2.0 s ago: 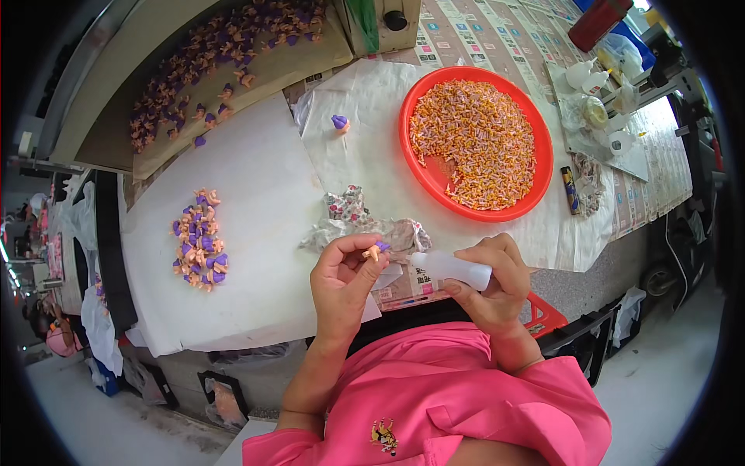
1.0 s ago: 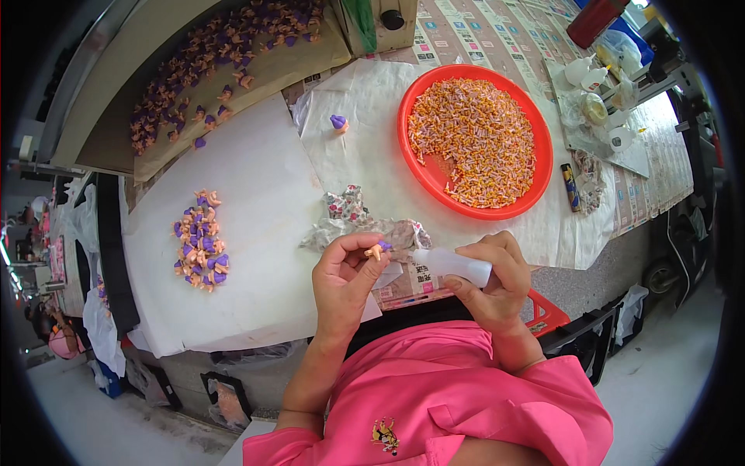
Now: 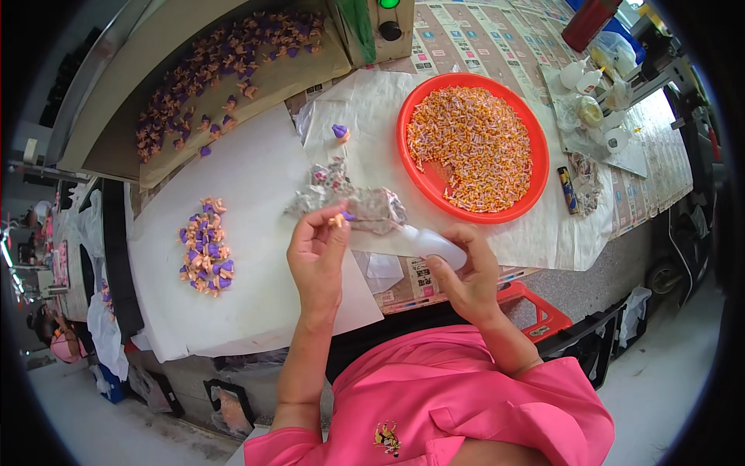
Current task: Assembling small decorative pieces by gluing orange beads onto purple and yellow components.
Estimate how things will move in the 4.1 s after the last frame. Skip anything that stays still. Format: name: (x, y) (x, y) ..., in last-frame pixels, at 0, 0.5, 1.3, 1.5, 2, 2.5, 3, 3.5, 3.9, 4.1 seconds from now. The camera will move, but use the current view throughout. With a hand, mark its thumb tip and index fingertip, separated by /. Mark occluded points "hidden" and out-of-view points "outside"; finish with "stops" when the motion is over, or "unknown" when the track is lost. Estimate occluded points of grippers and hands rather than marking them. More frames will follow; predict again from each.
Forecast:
white plastic glue bottle: (435, 247) (386, 217) (388, 223) stops
purple and peach figurine: (341, 219) (293, 225) (376, 271) (368, 271) (343, 250) (352, 251) (357, 250) (358, 257) stops
crumpled floral cloth: (347, 200) (324, 182) stops
tiny orange and pink bead piece: hidden hidden hidden hidden (374, 237) (362, 254) (365, 254) (364, 261) stops
left hand: (345, 224)/(338, 208) (292, 229)/(287, 217) (377, 277)/(370, 258) (366, 279)/(362, 258) (341, 257)/(337, 238) (356, 258)/(351, 240) (359, 256)/(356, 240) (362, 265)/(357, 247) stops
right hand: (434, 257)/(444, 237) (376, 215)/(385, 190) (440, 165)/(435, 157) (430, 160)/(424, 150) (388, 238)/(383, 227) (371, 259)/(368, 250) (374, 258)/(371, 250) (374, 264)/(371, 257) stops

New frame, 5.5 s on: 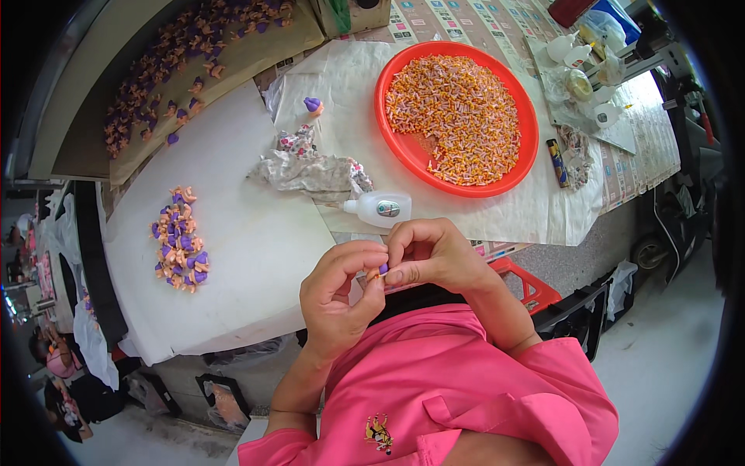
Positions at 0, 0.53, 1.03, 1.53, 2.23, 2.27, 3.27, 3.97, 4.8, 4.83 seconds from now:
purple and peach figurine: (377, 271) (376, 268) (374, 267) (375, 265) (382, 274) (382, 274) (379, 269) (414, 290) (387, 334) (388, 333)
left hand: (379, 281)/(380, 257) (377, 277)/(379, 255) (376, 276)/(378, 253) (376, 274)/(374, 246) (371, 274)/(373, 255) (371, 274)/(373, 257) (369, 268)/(373, 255) (397, 294)/(401, 287) (374, 335)/(375, 334) (376, 334)/(376, 334)
right hand: (392, 277)/(392, 265) (389, 272)/(392, 262) (391, 272)/(390, 263) (396, 264)/(393, 257) (397, 266)/(389, 259) (397, 265)/(389, 260) (389, 281)/(390, 258) (426, 292)/(425, 282) (399, 336)/(400, 327) (400, 334)/(401, 326)

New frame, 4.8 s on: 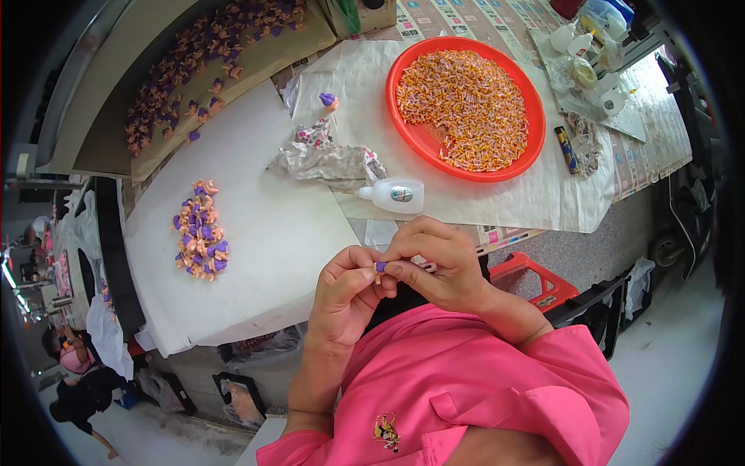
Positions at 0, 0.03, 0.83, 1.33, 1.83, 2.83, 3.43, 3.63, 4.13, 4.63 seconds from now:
white plastic glue bottle: (396, 195) (396, 195) (396, 195) (396, 195) (396, 195) (396, 195) (389, 193) (387, 191) (404, 210) (442, 206)
purple and peach figurine: (380, 268) (380, 267) (396, 261) (416, 273) (375, 254) (366, 266) (215, 261) (186, 259) (201, 246) (217, 233)
left hand: (368, 270)/(369, 271) (369, 269)/(370, 270) (384, 263)/(383, 265) (403, 274)/(402, 282) (360, 250)/(361, 259) (363, 280)/(352, 265) (212, 264)/(210, 252) (188, 266)/(183, 254) (209, 216)/(206, 200) (348, 61)/(347, 47)
right hand: (391, 269)/(391, 259) (393, 267)/(392, 257) (409, 260)/(410, 251) (431, 272)/(426, 264) (385, 250)/(382, 245) (382, 276)/(376, 256) (346, 221)/(334, 194) (339, 219)/(326, 189) (381, 239)/(376, 201) (490, 220)/(491, 187)

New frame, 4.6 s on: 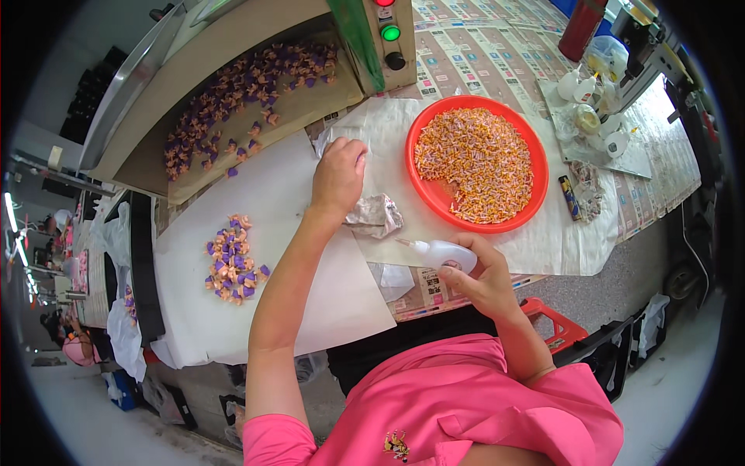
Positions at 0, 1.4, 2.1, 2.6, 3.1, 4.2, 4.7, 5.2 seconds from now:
white plastic glue bottle: (447, 255) (452, 287) (448, 287) (450, 288) (451, 290) (404, 241) stops
purple and peach figurine: hidden (381, 282) (384, 283) (383, 285) hidden (371, 294) (377, 297) (387, 287)
left hand: (361, 158)/(360, 148) (356, 280)/(356, 261) (360, 282)/(359, 265) (362, 280)/(362, 262) unknown
right hand: (442, 271)/(446, 250) (400, 293)/(414, 268) (400, 290)/(411, 269) (404, 286)/(415, 266) (407, 287)/(418, 267) (478, 196)/(480, 181) (446, 166)/(444, 158) (369, 302)/(367, 293)

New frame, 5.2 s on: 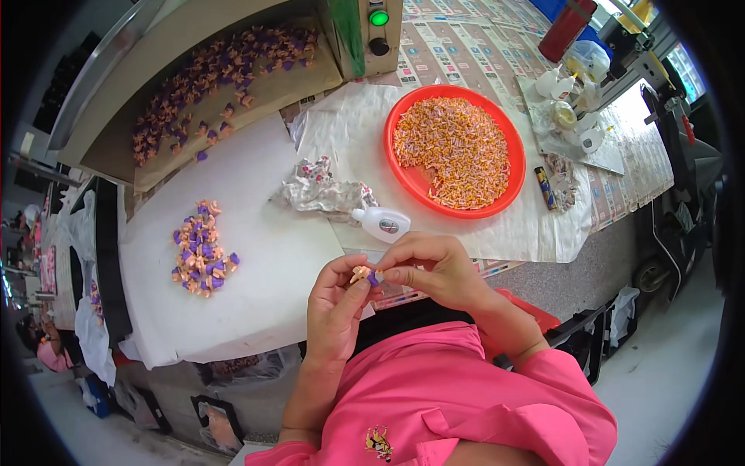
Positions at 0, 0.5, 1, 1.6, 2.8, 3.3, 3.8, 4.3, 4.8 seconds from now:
purple and peach figurine: (367, 275) (368, 286) (376, 289) (379, 289) (411, 292) (405, 288) (399, 285) (387, 280) (387, 286)
left hand: (363, 282)/(361, 257) (367, 291)/(366, 269) (378, 294)/(376, 274) (382, 294)/(379, 271) (411, 300)/(410, 285) (404, 293)/(404, 280) (400, 291)/(398, 276) (384, 282)/(382, 268) (387, 289)/(385, 277)
right hand: (390, 277)/(386, 266) (385, 286)/(379, 277) (391, 288)/(391, 284) (394, 284)/(394, 281) (421, 296)/(419, 276) (414, 291)/(415, 272) (409, 287)/(410, 270) (401, 291)/(399, 271) (399, 297)/(398, 282)

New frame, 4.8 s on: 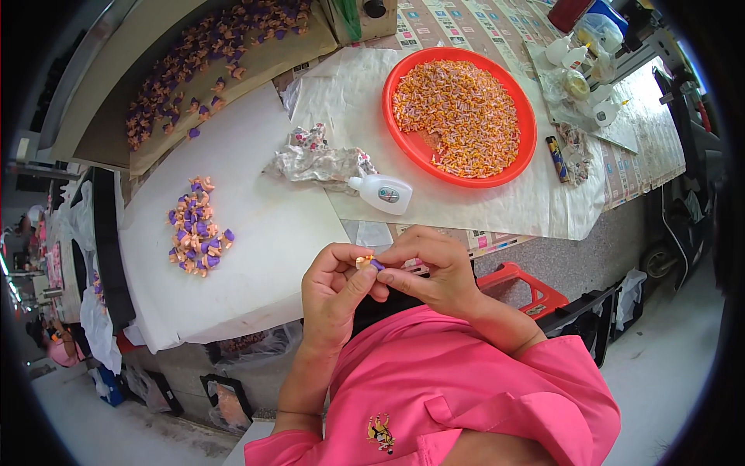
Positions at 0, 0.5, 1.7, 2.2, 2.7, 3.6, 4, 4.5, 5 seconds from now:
purple and peach figurine: (369, 263) (368, 262) (388, 266) (387, 271) (393, 268) (186, 268) (247, 271) (263, 273) (267, 269)
left hand: (369, 267)/(367, 252) (368, 266)/(366, 248) (381, 265)/(382, 249) (380, 267)/(380, 256) (387, 265)/(382, 255) (195, 285)/(184, 279) (251, 287)/(241, 280) (265, 287)/(258, 281) (267, 285)/(262, 278)
right hand: (384, 277)/(383, 258) (383, 275)/(384, 254) (400, 255)/(396, 255) (397, 259)/(392, 260) (403, 253)/(396, 256) (281, 248)/(263, 226) (263, 281)/(254, 264) (282, 281)/(274, 270) (284, 280)/(278, 267)

